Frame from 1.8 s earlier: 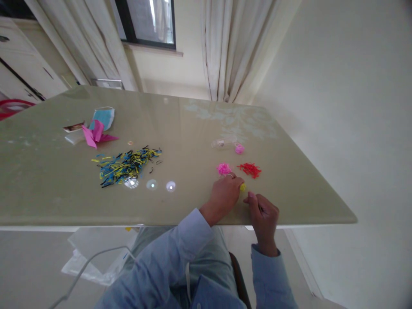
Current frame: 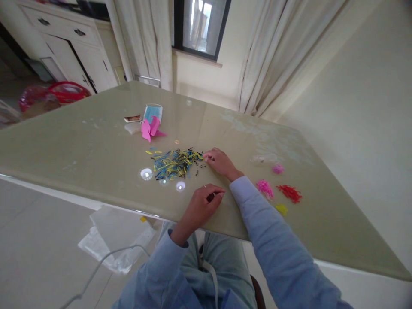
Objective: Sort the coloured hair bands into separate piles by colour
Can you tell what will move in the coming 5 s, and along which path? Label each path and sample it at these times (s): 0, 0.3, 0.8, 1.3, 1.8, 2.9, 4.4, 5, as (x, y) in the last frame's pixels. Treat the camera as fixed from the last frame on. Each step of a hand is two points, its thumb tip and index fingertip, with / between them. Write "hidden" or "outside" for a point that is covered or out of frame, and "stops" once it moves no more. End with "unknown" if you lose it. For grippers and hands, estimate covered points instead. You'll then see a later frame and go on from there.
yellow hair band: (200, 158) (201, 158) (219, 157) (254, 178) (286, 206) hidden hidden hidden
yellow hair band: hidden hidden hidden hidden hidden hidden (212, 168) (232, 178)
left hand: (221, 193)/(226, 194) (221, 194)/(225, 194) (220, 193)/(224, 194) (222, 193)/(223, 193) (222, 193)/(222, 192) (208, 173)/(208, 172) (215, 168)/(212, 168) (232, 179)/(234, 176)
right hand: (207, 158)/(203, 159) (204, 156)/(202, 160) (218, 158)/(218, 164) (254, 183)/(249, 186) (289, 208)/(285, 207) (282, 220)/(277, 216) (281, 223)/(276, 220) (281, 223)/(276, 221)

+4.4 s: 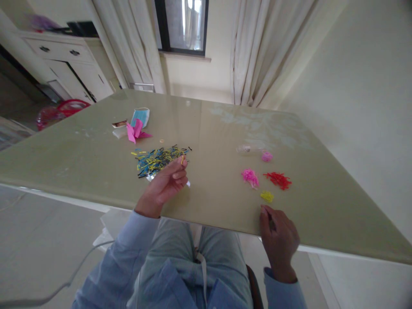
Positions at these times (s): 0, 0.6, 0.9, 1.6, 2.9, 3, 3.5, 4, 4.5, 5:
yellow hair band: (183, 160) (204, 168) (212, 164) (269, 192) hidden hidden hidden hidden hidden hidden
left hand: (185, 160)/(184, 160) (205, 170)/(206, 166) (211, 166)/(213, 164) (268, 189)/(271, 188) (201, 187)/(207, 187) (201, 187)/(207, 187) (200, 186)/(207, 188) (201, 185)/(207, 187) (201, 185)/(207, 186) (201, 184)/(209, 184)
right hand: (263, 210)/(261, 208) (263, 210)/(260, 208) (263, 210)/(261, 209) (264, 213)/(261, 211) (211, 178)/(207, 176) (197, 168)/(194, 165) (177, 149)/(177, 152) (175, 149)/(176, 151) (177, 149)/(176, 151) (170, 149)/(174, 152)

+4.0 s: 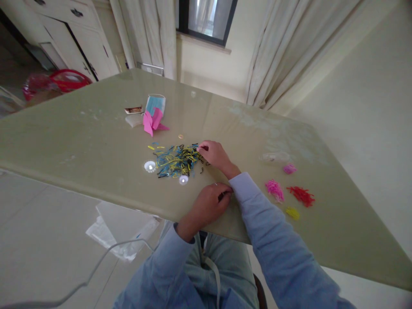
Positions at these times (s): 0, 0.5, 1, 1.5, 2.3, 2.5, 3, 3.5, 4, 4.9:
yellow hair band: hidden (198, 153) (203, 157) (240, 171) (281, 194) (285, 199) (323, 222) (298, 213) hidden hidden
left hand: (228, 194)/(233, 197) (228, 194)/(234, 196) (228, 194)/(235, 194) (228, 194)/(233, 196) (231, 194)/(231, 192) (231, 194)/(230, 191) (231, 195)/(228, 191) (231, 196)/(228, 192) (208, 179)/(207, 175) (194, 157)/(194, 155)
right hand: (197, 149)/(197, 150) (200, 149)/(197, 151) (202, 152)/(202, 154) (245, 174)/(242, 172) (279, 197)/(281, 198) (286, 200)/(290, 207) (325, 219)/(320, 221) (307, 216)/(296, 211) (308, 220)/(299, 215) (305, 220)/(298, 215)

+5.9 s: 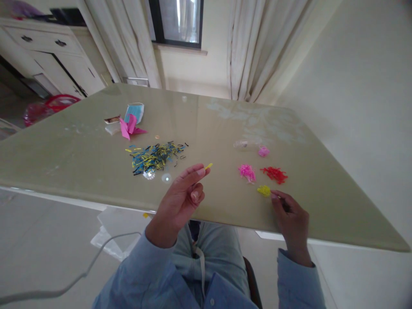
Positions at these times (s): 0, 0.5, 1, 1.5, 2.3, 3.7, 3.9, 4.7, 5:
yellow hair band: (209, 167) (249, 182) (267, 189) hidden hidden hidden hidden hidden hidden
yellow hair band: hidden hidden hidden hidden hidden (194, 153) (210, 159) (257, 181) (269, 189)
left hand: (206, 171)/(200, 168) (245, 180)/(243, 179) (263, 188)/(267, 185) (235, 190)/(240, 189) (194, 182)/(196, 182) (191, 181)/(194, 180) stops
right hand: (274, 196)/(271, 192) (275, 196)/(271, 192) (278, 196)/(274, 193) (278, 196)/(275, 193) (185, 149)/(184, 150) (194, 157)/(200, 161) (211, 165)/(213, 169) (259, 184)/(259, 185) (275, 192)/(273, 193)

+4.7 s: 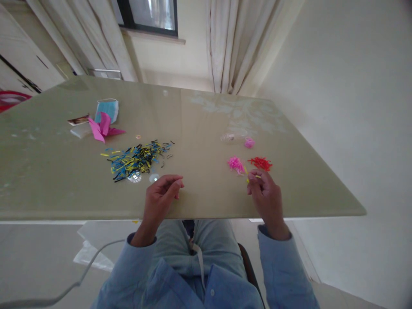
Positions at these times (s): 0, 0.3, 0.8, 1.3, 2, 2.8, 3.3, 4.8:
yellow hair band: (247, 173) (257, 179) hidden hidden hidden hidden hidden hidden
left hand: (182, 180)/(182, 178) (183, 182)/(182, 179) (179, 179)/(178, 177) (138, 176)/(138, 171) (129, 176)/(134, 177) (122, 174)/(127, 174) (119, 171)/(131, 170) (199, 177)/(197, 176)
right hand: (249, 175)/(248, 177) (263, 181)/(260, 182) (262, 190)/(261, 189) (261, 192)/(261, 189) (261, 192)/(261, 189) (260, 191)/(262, 188) (261, 191)/(263, 187) (261, 192)/(260, 190)

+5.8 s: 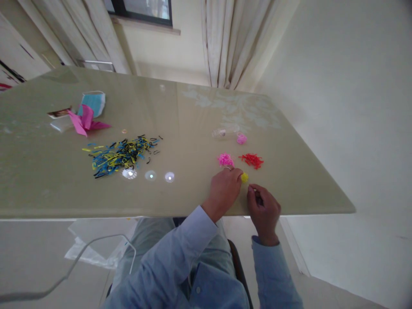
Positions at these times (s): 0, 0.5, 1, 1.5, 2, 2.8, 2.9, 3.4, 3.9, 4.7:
yellow hair band: hidden hidden hidden hidden hidden hidden (149, 150) (144, 149) (166, 162) (246, 177)
left hand: (240, 176)/(243, 176) (215, 179)/(218, 177) (177, 179)/(181, 178) (177, 180)/(183, 180) (176, 179)/(182, 179) (175, 178)/(181, 179) (175, 178)/(181, 179) (174, 178)/(179, 177) (172, 177)/(174, 182) (173, 176)/(176, 176)
right hand: (251, 189)/(249, 187) (251, 189)/(250, 187) (200, 167)/(199, 166) (149, 148)/(148, 144) (151, 150)/(151, 148) (156, 153)/(153, 152) (155, 154)/(153, 153) (145, 149)/(148, 150) (164, 164)/(166, 168) (251, 176)/(250, 176)

